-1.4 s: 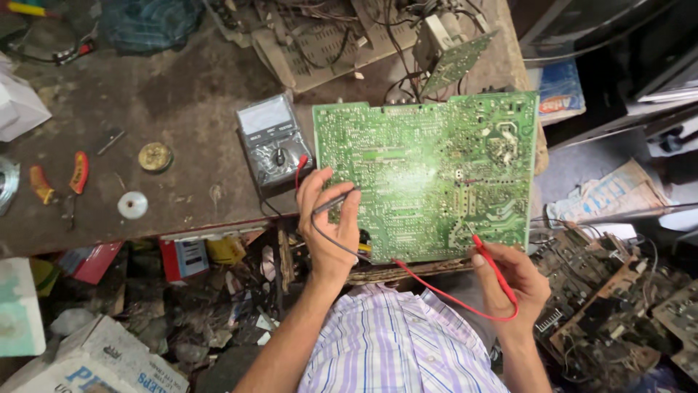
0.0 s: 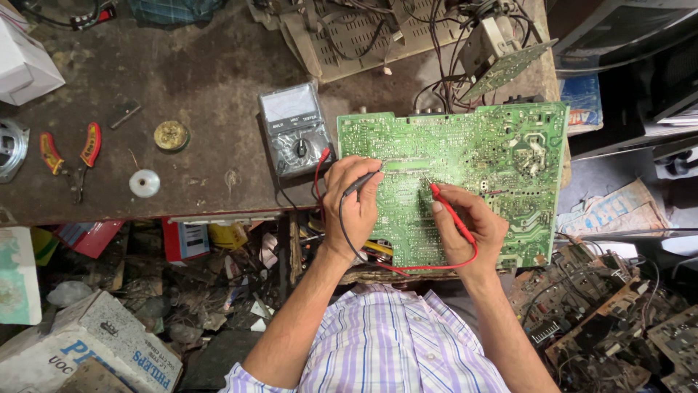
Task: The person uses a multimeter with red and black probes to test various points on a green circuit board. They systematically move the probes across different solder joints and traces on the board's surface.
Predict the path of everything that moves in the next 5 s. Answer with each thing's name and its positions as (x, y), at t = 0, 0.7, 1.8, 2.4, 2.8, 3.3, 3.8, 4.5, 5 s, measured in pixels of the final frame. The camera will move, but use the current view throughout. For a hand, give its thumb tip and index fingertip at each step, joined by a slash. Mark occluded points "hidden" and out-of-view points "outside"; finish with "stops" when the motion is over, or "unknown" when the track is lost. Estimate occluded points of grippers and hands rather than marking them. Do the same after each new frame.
red multimeter probe: (452, 213) (456, 196) (452, 192) (459, 205) (457, 205) stops
right hand: (438, 205)/(443, 195) (445, 185)/(450, 177) (442, 183)/(445, 175) (447, 190)/(449, 187) (444, 192)/(447, 188) stops

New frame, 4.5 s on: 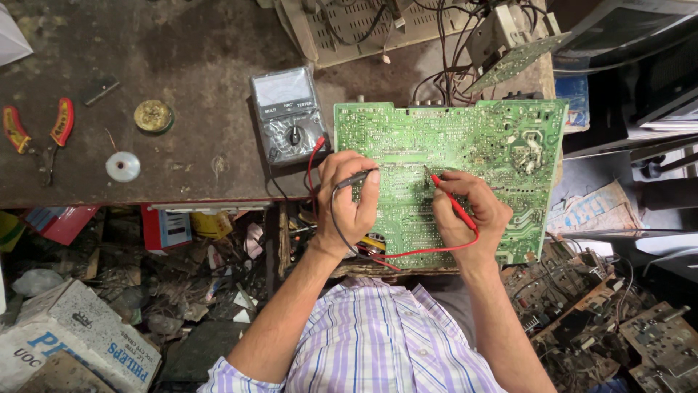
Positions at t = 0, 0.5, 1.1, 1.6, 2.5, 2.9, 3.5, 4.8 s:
red multimeter probe: (454, 201) (454, 201) (429, 209) (432, 208) (441, 216) (438, 216) (437, 214) (435, 208)
black multimeter probe: (353, 179) (354, 179) (353, 181) (353, 182) (376, 189) stops
left hand: (375, 174)/(370, 166) (375, 174)/(371, 165) (375, 174)/(370, 165) (375, 175)/(371, 165) (398, 184)/(392, 172) stops
right hand: (442, 190)/(445, 185) (443, 189)/(444, 186) (417, 199)/(421, 193) (421, 193)/(423, 191) (428, 202)/(432, 200) (426, 202)/(429, 199) (426, 200)/(429, 198) (424, 194)/(428, 192)

